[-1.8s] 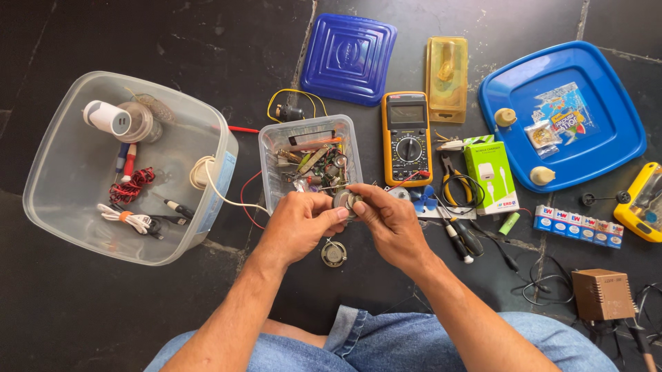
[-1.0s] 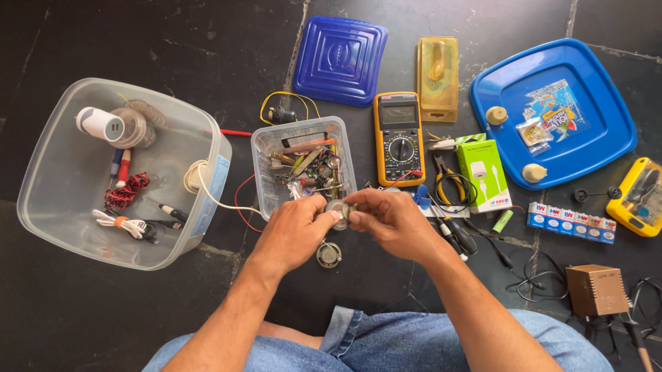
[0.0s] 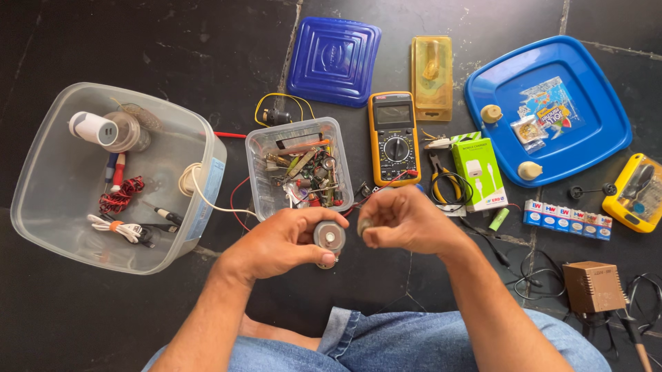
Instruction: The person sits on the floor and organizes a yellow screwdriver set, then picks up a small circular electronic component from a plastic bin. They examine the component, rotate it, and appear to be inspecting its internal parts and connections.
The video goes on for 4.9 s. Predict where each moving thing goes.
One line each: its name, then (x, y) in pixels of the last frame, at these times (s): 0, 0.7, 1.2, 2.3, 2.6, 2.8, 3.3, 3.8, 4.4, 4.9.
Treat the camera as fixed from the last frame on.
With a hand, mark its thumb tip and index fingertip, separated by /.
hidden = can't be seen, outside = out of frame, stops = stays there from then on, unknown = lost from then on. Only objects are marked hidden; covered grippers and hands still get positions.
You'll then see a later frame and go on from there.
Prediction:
round gray metal speaker magnet assembly: (329, 237) (325, 220) (329, 216) (326, 218) (326, 218) (325, 218) (324, 227) (327, 214) (332, 218) (335, 219)
small metal disc: (364, 227) (331, 215) (332, 211) (335, 217) (336, 215) (334, 216) (334, 227) hidden hidden hidden
left hand: (334, 260)/(350, 228) (334, 246)/(343, 208) (341, 238)/(342, 203) (341, 242)/(338, 206) (343, 240)/(340, 207) (340, 242)/(337, 207) (335, 254)/(339, 217) (324, 216)/(337, 195) (327, 223)/(338, 207) (330, 222)/(341, 205)
right hand: (364, 238)/(361, 227) (339, 222)/(340, 211) (340, 217)/(346, 209) (340, 228)/(336, 207) (339, 226)/(340, 209) (337, 228)/(337, 211) (339, 239)/(337, 221) (348, 225)/(343, 197) (336, 239)/(335, 205) (338, 241)/(339, 211)

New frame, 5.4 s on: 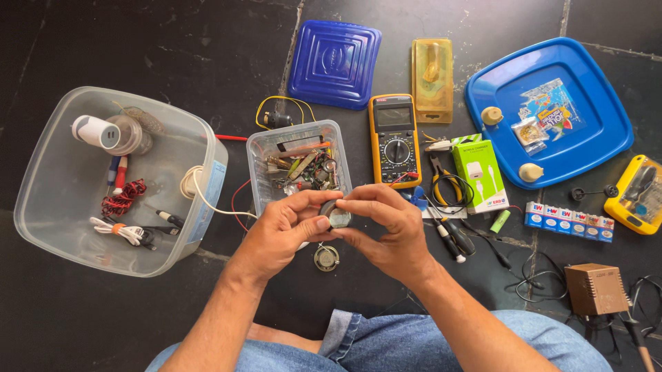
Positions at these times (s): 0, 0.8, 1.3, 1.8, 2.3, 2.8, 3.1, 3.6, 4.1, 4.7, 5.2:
round gray metal speaker magnet assembly: (335, 214) (338, 216) (354, 233) (359, 238) (363, 236) (360, 241) (360, 233) (360, 217) (357, 214) (374, 192) (363, 206)
small round speaker with pale rim: (326, 258) (326, 258) (326, 258) (326, 258) (336, 259) (342, 249) (346, 232) (344, 218) (343, 214) (349, 204) hidden
left hand: (329, 221)/(340, 195) (336, 229)/(349, 199) (332, 229)/(340, 177) (334, 230)/(331, 209) (326, 258)/(338, 247) (348, 262)/(336, 237) (344, 239)/(343, 223) (343, 218)/(339, 211) (339, 214)/(339, 205) (342, 214)/(340, 212) (343, 222)/(346, 218)
right hand: (336, 234)/(341, 203) (355, 211)/(345, 211) (356, 252)/(347, 222) (363, 255)/(355, 223) (365, 251)/(360, 224) (365, 258)/(353, 235) (364, 253)/(352, 222) (364, 238)/(359, 204) (362, 236)/(355, 200) (388, 190)/(366, 181) (367, 222)/(360, 191)

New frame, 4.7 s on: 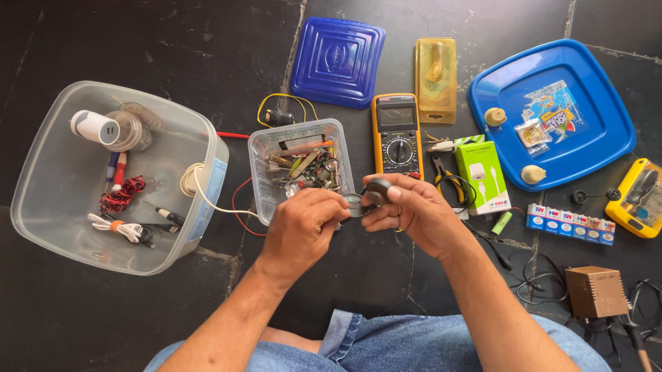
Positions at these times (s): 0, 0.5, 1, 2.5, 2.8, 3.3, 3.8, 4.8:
round gray metal speaker magnet assembly: (376, 192) (366, 206) (364, 206) (361, 211) (359, 208) (360, 206) (363, 202) (326, 194)
small round speaker with pale rim: (353, 205) hidden hidden (348, 201) (349, 202) (351, 199) (353, 201) (309, 176)
left hand: (345, 214)/(342, 212) (346, 223)/(349, 219) (345, 222)/(350, 220) (349, 215)/(344, 207) (346, 211)/(343, 203) (350, 213)/(343, 209) (352, 217)/(347, 214) (335, 208)/(328, 207)
right hand: (391, 191)/(368, 181) (370, 223)/(362, 191) (369, 223)/(361, 189) (348, 227)/(355, 193) (345, 226)/(354, 188) (350, 226)/(362, 193) (357, 221)/(365, 192) (370, 199)/(371, 196)

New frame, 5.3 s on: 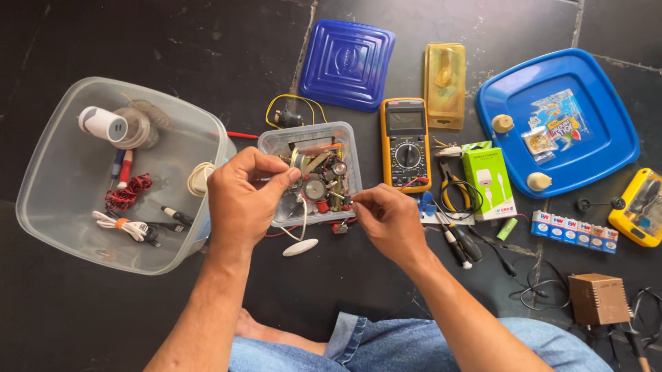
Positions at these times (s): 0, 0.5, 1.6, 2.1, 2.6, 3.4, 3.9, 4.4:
round gray metal speaker magnet assembly: (314, 189) hidden (307, 197) (312, 186) (316, 188) (321, 174) (321, 178) (330, 183)
small round speaker with pale rim: (296, 162) (287, 159) (284, 185) (309, 190) hidden hidden hidden hidden
left hand: (297, 170)/(285, 169) (290, 164)/(280, 157) (275, 165)/(292, 167) (304, 182)/(309, 171) (313, 189)/(319, 174) (320, 183)/(314, 179) (317, 188)/(312, 181) (317, 194)/(316, 184)
right hand: (356, 206)/(357, 200) (313, 198)/(310, 180) (310, 209)/(309, 183) (327, 193)/(328, 157) (339, 192)/(336, 151) (338, 184)/(336, 156) (347, 182)/(345, 150) (356, 183)/(349, 150)

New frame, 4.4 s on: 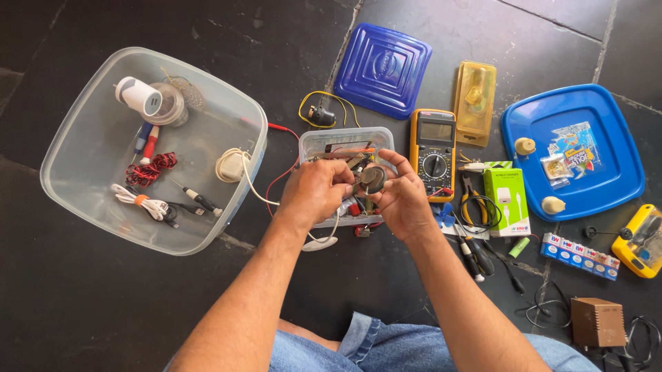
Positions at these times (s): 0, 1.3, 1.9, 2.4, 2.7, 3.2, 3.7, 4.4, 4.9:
left hand: (350, 189)/(349, 180) (348, 177)/(347, 176) (362, 179)/(364, 170) (353, 188)/(350, 175) (355, 185)/(358, 176) (361, 190)/(358, 183) (368, 181)/(366, 166) (361, 186)/(357, 179) (361, 186)/(358, 179)

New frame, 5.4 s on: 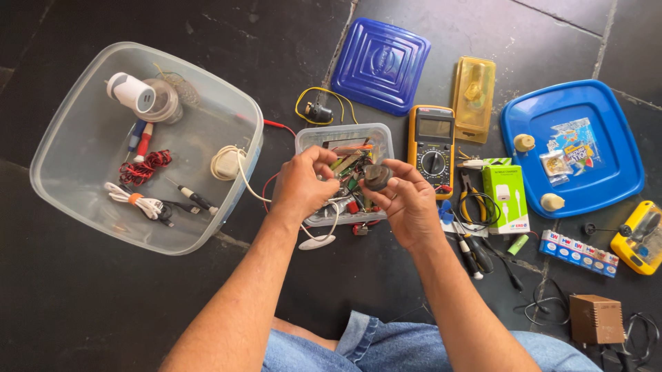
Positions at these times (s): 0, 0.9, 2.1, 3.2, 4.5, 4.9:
round gray metal speaker magnet assembly: (376, 177) (366, 177) (375, 228) (428, 213) (421, 216) (420, 220)
small round speaker with pale rim: hidden (358, 178) (367, 171) (408, 208) (418, 216) (413, 219)
left hand: (335, 180)/(333, 160) (365, 196)/(362, 176) (355, 178)/(366, 171) (413, 223)/(412, 200) (421, 240)/(426, 197) (422, 242)/(419, 203)
right hand: (390, 179)/(386, 162) (374, 179)/(369, 173) (381, 243)/(377, 223) (422, 237)/(432, 194) (427, 226)/(417, 198) (428, 234)/(420, 201)

